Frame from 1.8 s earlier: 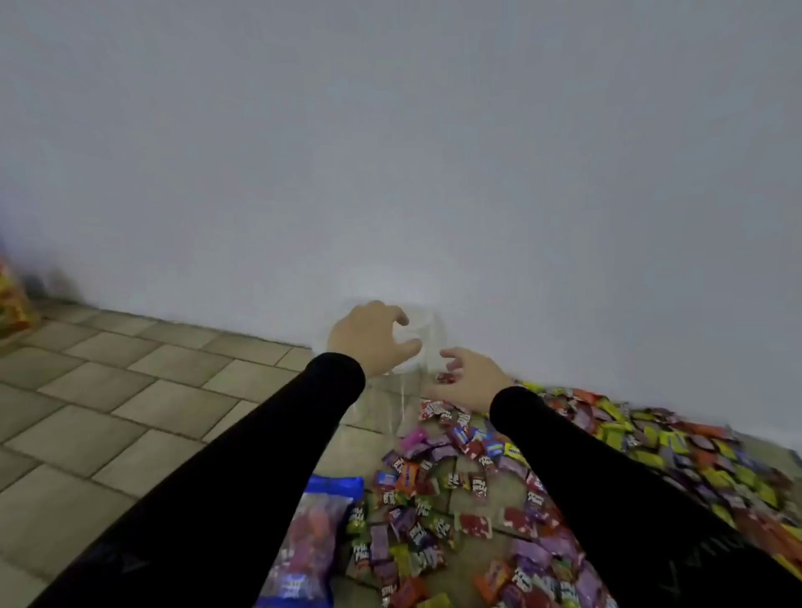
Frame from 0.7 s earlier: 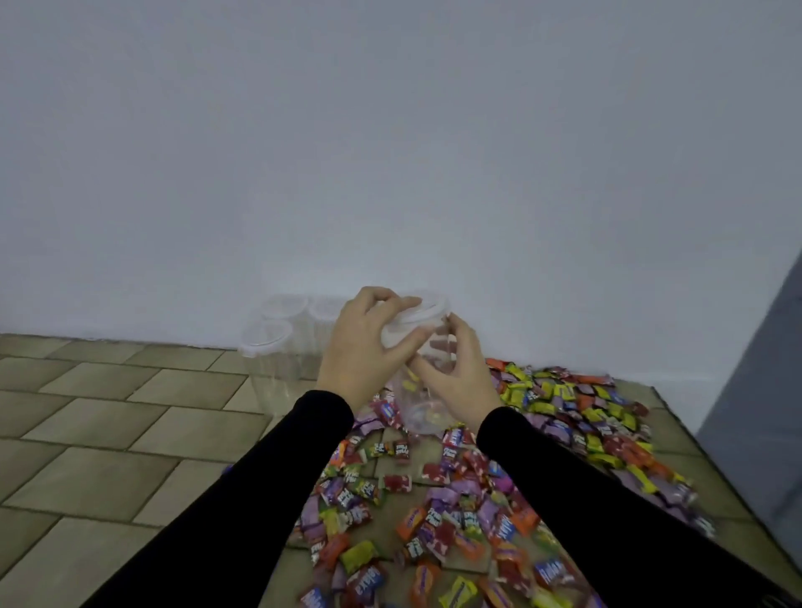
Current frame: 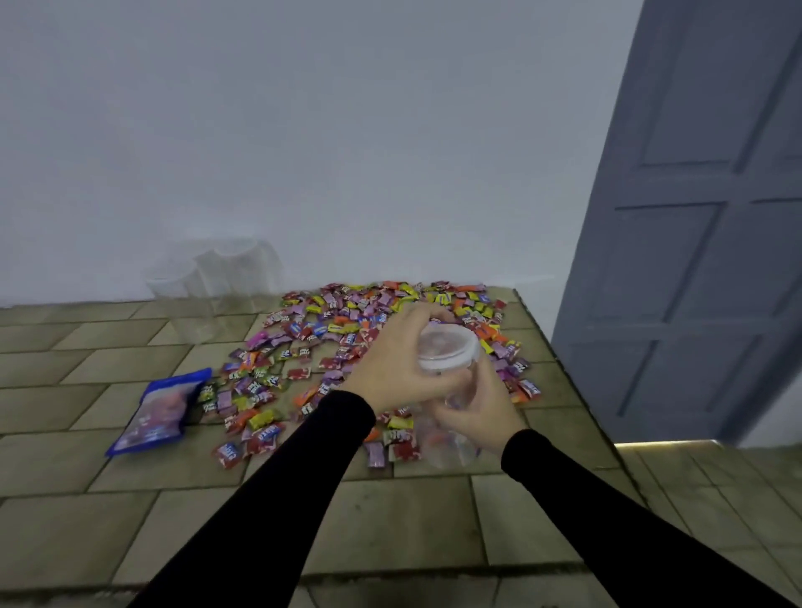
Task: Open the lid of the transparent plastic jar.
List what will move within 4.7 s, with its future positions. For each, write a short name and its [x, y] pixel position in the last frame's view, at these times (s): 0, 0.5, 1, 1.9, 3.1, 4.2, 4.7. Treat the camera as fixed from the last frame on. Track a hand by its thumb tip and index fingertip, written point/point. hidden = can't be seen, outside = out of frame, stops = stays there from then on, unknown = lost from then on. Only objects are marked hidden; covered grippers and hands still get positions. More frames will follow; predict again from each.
transparent plastic jar: [444, 401] [459, 429] [442, 422] [448, 424] [442, 413] [444, 412] [451, 415]
round clear plastic lid: [445, 346] [462, 389] [445, 374] [458, 377] [447, 367] [448, 335] [366, 495]
left hand: [465, 373]/[455, 324] [480, 417]/[475, 357] [477, 317]/[450, 338] [517, 348]/[483, 354] [436, 347]/[425, 373] [405, 327]/[415, 319] [372, 462]/[364, 450]
right hand: [422, 398]/[444, 341] [436, 439]/[452, 374] [425, 427]/[432, 369] [432, 428]/[432, 383] [425, 431]/[427, 384] [430, 433]/[443, 376] [437, 446]/[448, 379]

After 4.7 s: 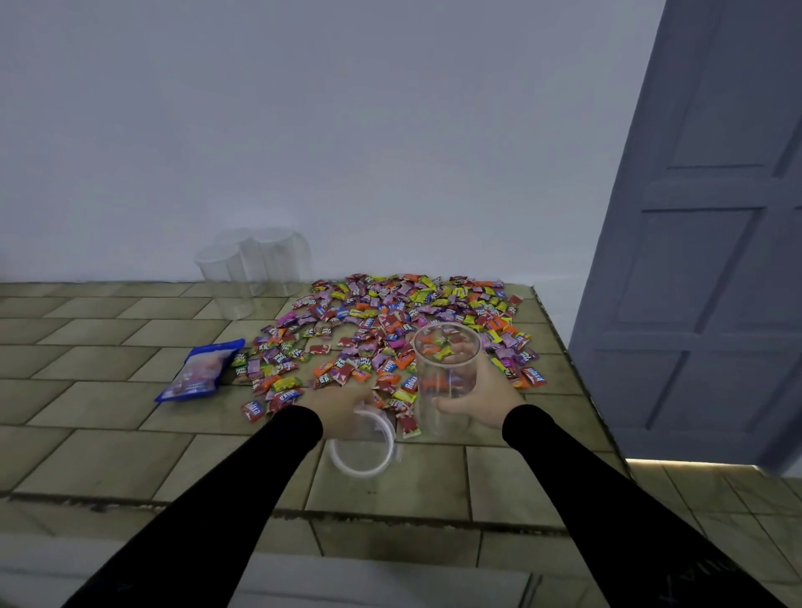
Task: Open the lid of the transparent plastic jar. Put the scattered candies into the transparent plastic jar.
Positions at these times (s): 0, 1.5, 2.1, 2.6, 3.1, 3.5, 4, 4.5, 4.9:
round clear plastic lid: [362, 443] [367, 427] stops
handful of red and yellow candies: hidden hidden [398, 375] [395, 341] [402, 276] [427, 295] [420, 300] [426, 304] [446, 401]
handful of red and purple candies: hidden hidden [480, 371] [484, 326] [497, 257] [488, 271] [484, 282] stops
left hand: [372, 420]/[367, 412] [423, 390]/[419, 364] [406, 393]/[416, 370] [409, 347]/[403, 336] [415, 276]/[404, 267] [447, 287]/[427, 277] [428, 282]/[429, 289] [442, 290]/[444, 303] [434, 319]/[447, 310]
right hand: [427, 406]/[446, 353] [446, 379]/[443, 363] [448, 384]/[442, 364] [472, 327]/[470, 312] [490, 254]/[493, 239] [484, 264]/[482, 261] [490, 270]/[475, 273] [499, 271]/[484, 273] [498, 272]/[482, 274]

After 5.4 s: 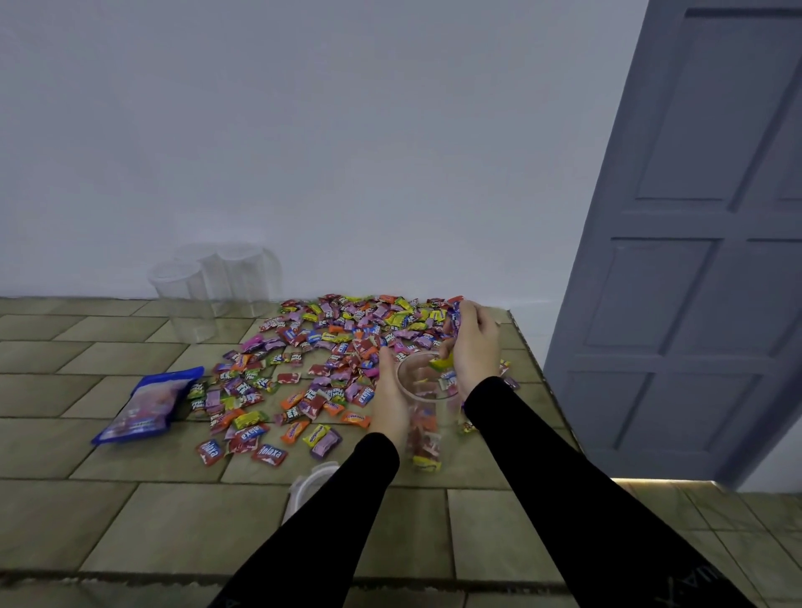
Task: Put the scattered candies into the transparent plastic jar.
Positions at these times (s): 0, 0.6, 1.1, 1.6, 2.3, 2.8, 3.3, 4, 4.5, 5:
handful of red and purple candies: [454, 323] [458, 330] [431, 433] [424, 444] stops
handful of orange and mixed candies: hidden hidden hidden hidden [221, 434] [233, 406] [247, 387] [260, 356] [273, 319] [314, 282]
handful of candies with red-blue wrapper: hidden hidden hidden hidden [280, 426] [290, 401] [310, 385] [303, 352] [309, 299] [360, 242]
left hand: [386, 347]/[438, 364] [388, 348]/[434, 366] [387, 347]/[435, 365] [368, 344]/[391, 356] [238, 413]/[222, 391] [257, 396]/[241, 379] [266, 387]/[258, 376] [274, 347]/[270, 353] [290, 308]/[289, 320] [331, 270]/[335, 275]
right hand: [464, 304]/[449, 315] [429, 338]/[448, 332] [423, 343]/[436, 336] [390, 317]/[398, 319] [256, 422]/[268, 393] [252, 409]/[275, 378] [279, 392]/[301, 385] [299, 346]/[304, 358] [310, 293]/[313, 316] [368, 232]/[360, 258]

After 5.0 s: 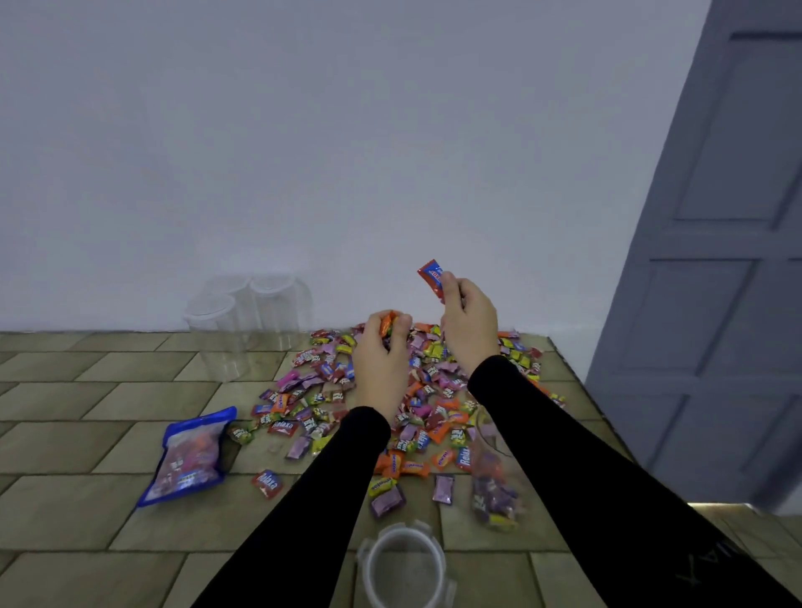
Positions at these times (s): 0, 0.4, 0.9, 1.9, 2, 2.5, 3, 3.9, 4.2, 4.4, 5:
transparent plastic jar: [497, 476] [497, 476] [497, 476] [497, 476] [497, 476] [503, 458] [498, 457] [494, 456] [497, 462] stops
handful of orange and mixed candies: [387, 327] [464, 340] [496, 367] [511, 490] [511, 490] hidden hidden hidden hidden hidden hidden
handful of candies with red-blue wrapper: [437, 283] [529, 297] [536, 323] [544, 322] [543, 323] [527, 340] [511, 358] [515, 484] [510, 489] [510, 489] hidden
left hand: [405, 313]/[405, 317] [483, 327]/[483, 328] [517, 353]/[516, 351] [492, 373]/[509, 373] [484, 376]/[506, 379] [471, 380]/[512, 396] [471, 380]/[507, 398] [478, 379]/[510, 399] [482, 346]/[499, 366] [498, 348]/[500, 353] [486, 339]/[481, 331]
right hand: [446, 272]/[436, 301] [543, 289]/[522, 318] [550, 318]/[531, 348] [556, 319]/[532, 344] [556, 318]/[533, 343] [537, 328]/[528, 360] [518, 365]/[506, 363] [510, 358]/[501, 349] [535, 351]/[523, 353] [536, 354]/[527, 355] [520, 343]/[533, 338]

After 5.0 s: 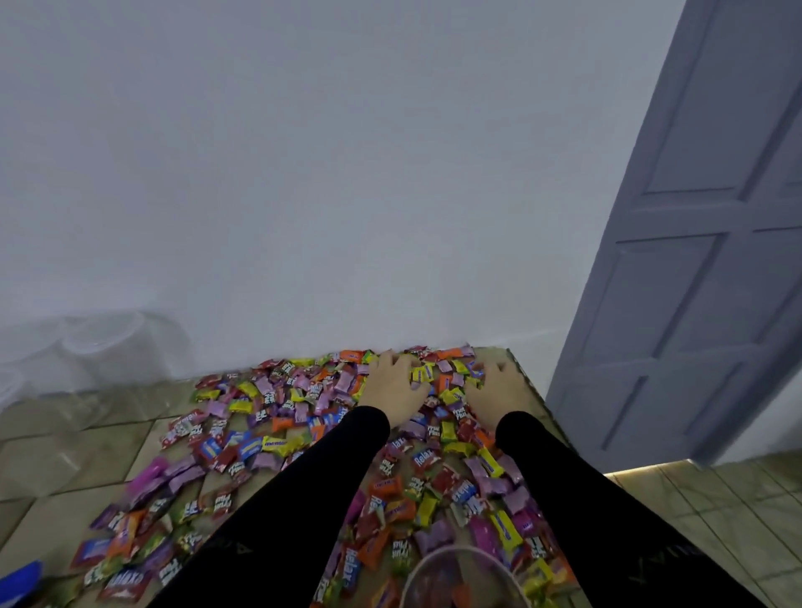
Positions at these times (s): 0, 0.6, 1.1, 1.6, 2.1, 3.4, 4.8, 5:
transparent plastic jar: [464, 584] [464, 584] [464, 584] [464, 584] [464, 584] [464, 584] [464, 584] [426, 578]
handful of yellow and mixed candies: hidden [412, 363] [411, 364] [405, 358] [388, 356] [421, 549] outside outside
handful of candies with orange wrapper: hidden [455, 352] [444, 358] [430, 355] [431, 334] [504, 457] [480, 451] [465, 434]
left hand: [424, 378]/[417, 363] [439, 357]/[431, 340] [418, 363]/[418, 344] [404, 354]/[406, 345] [393, 356]/[393, 339] [425, 521]/[452, 503] [378, 548]/[437, 503] [354, 524]/[467, 536]
right hand: [468, 377]/[482, 364] [448, 351]/[463, 335] [439, 357]/[449, 358] [427, 351]/[427, 351] [427, 327]/[423, 343] [499, 439]/[479, 485] [494, 434]/[458, 457] [488, 438]/[467, 404]

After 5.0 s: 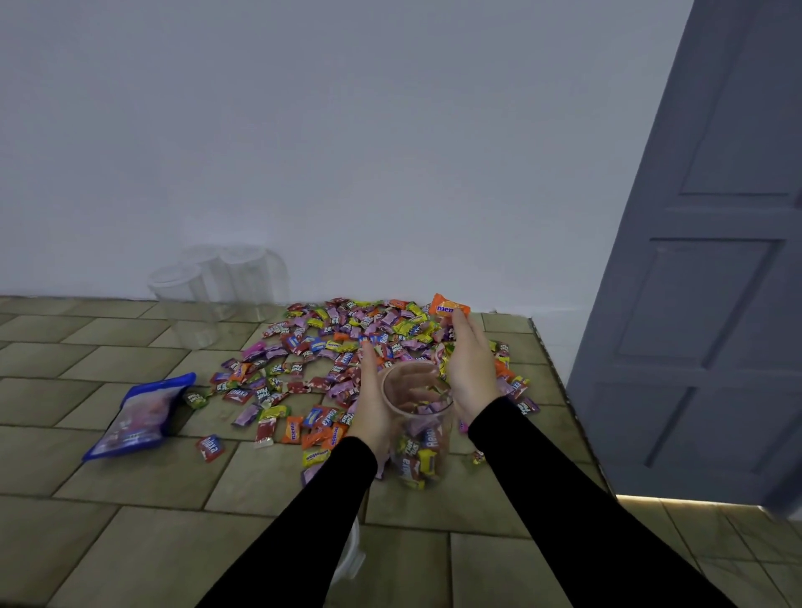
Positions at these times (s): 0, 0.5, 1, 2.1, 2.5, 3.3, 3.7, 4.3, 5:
handful of candies with orange wrapper: [447, 311] [434, 332] [428, 356] hidden hidden hidden hidden hidden hidden
handful of assorted wrapped candies: hidden hidden hidden hidden [498, 405] [470, 394] [471, 397] [468, 386] [481, 337]
handful of purple and mixed candies: hidden hidden hidden hidden [523, 382] [500, 377] [492, 378] [502, 357] [528, 326]
left hand: [369, 343]/[438, 372] [371, 341]/[433, 373] [370, 341]/[428, 371] [542, 417]/[532, 394] [552, 447]/[522, 429] [484, 408]/[481, 404] [481, 409]/[481, 422] [476, 396]/[480, 411] [477, 351]/[488, 345]
right hand: [460, 311]/[457, 303] [440, 339]/[428, 353] [420, 364]/[409, 335] [535, 371]/[530, 364] [521, 367]/[514, 361] [489, 352]/[482, 353] [478, 368]/[478, 362] [496, 332]/[483, 348] [542, 304]/[516, 309]

